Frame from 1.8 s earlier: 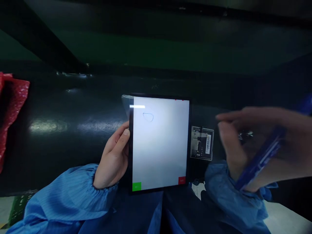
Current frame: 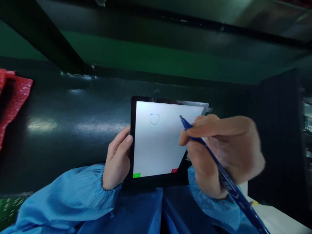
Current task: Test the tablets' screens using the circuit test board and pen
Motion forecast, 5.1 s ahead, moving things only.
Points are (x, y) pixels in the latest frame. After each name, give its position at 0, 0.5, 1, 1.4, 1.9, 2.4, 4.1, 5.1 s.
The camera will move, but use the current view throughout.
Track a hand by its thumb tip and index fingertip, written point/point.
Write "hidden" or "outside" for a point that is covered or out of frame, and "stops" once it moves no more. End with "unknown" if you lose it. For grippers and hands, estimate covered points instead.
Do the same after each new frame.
tablet screen panel: (163, 138) (164, 141) (164, 140) (164, 140) (164, 140) (163, 140) (154, 141) (155, 133)
blue marker pen: (222, 172) (218, 165) (202, 160) (201, 161) (205, 163) (215, 163) hidden (153, 114)
clear protective film: (163, 138) (164, 141) (164, 140) (164, 140) (164, 140) (163, 140) (154, 141) (155, 133)
left hand: (129, 134)/(134, 125) (130, 136)/(130, 122) (131, 136)/(131, 122) (131, 135)/(133, 125) (131, 136)/(132, 126) (131, 134)/(131, 122) (136, 126)/(138, 118) (134, 135)/(138, 129)
right hand: (195, 133)/(191, 135) (193, 127)/(194, 151) (177, 124)/(184, 146) (176, 126)/(184, 150) (179, 126)/(189, 150) (186, 126)/(193, 147) unknown

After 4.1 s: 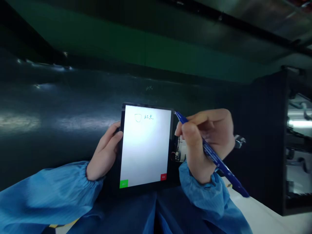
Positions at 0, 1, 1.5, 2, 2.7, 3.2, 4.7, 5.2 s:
tablet screen panel: (146, 146) (148, 135) (146, 134) (147, 133) (145, 129) stops
blue marker pen: hidden (144, 118) hidden hidden (140, 125) (139, 126) hidden (142, 127)
clear protective film: (146, 146) (148, 135) (146, 134) (147, 133) (145, 129) stops
left hand: (125, 130)/(128, 120) (124, 139)/(128, 131) (125, 137)/(128, 130) (123, 140)/(127, 130) (125, 138)/(127, 125) (124, 138)/(127, 124) stops

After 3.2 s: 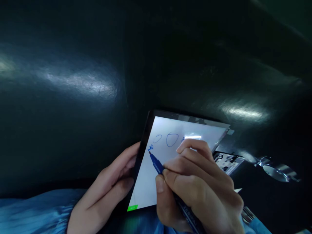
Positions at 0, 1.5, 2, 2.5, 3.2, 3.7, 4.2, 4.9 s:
tablet screen panel: (174, 162) (173, 162) (173, 162) (171, 171) (193, 226) outside outside outside
blue marker pen: (178, 195) hidden (184, 197) (246, 228) outside hidden hidden hidden
clear protective film: (174, 162) (173, 162) (173, 162) (171, 171) outside outside outside outside
left hand: (135, 170)/(141, 143) (137, 172)/(143, 140) (136, 171)/(140, 143) (137, 175)/(141, 136) outside/(162, 192) outside outside outside/(152, 230)

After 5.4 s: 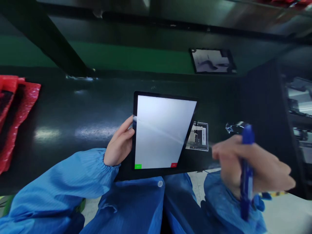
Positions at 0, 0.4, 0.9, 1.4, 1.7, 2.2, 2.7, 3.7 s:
tablet screen panel: (162, 132) (153, 134) (145, 128) (148, 130) (148, 131) (148, 130) (167, 130) (158, 160)
blue marker pen: (247, 172) (236, 152) (234, 154) (206, 142) (206, 141) (196, 147) (225, 150) (206, 128)
circuit test board: (197, 136) (197, 136) (197, 136) (188, 138) (188, 137) (188, 137) (226, 132) (209, 129)
clear protective film: (161, 140) (153, 134) (145, 128) (148, 130) (148, 131) (148, 130) hidden hidden
left hand: (136, 127)/(139, 114) (135, 126)/(137, 110) (135, 121)/(136, 112) (140, 121)/(140, 111) (138, 120)/(137, 112) (136, 120)/(137, 111) (164, 133)/(164, 127) (191, 122)/(187, 123)
right hand: (216, 145)/(213, 156) (222, 133)/(219, 128) (228, 143)/(224, 141) (198, 136)/(197, 134) (198, 137)/(198, 135) (182, 146)/(187, 133) (207, 145)/(219, 121) (198, 130)/(198, 117)

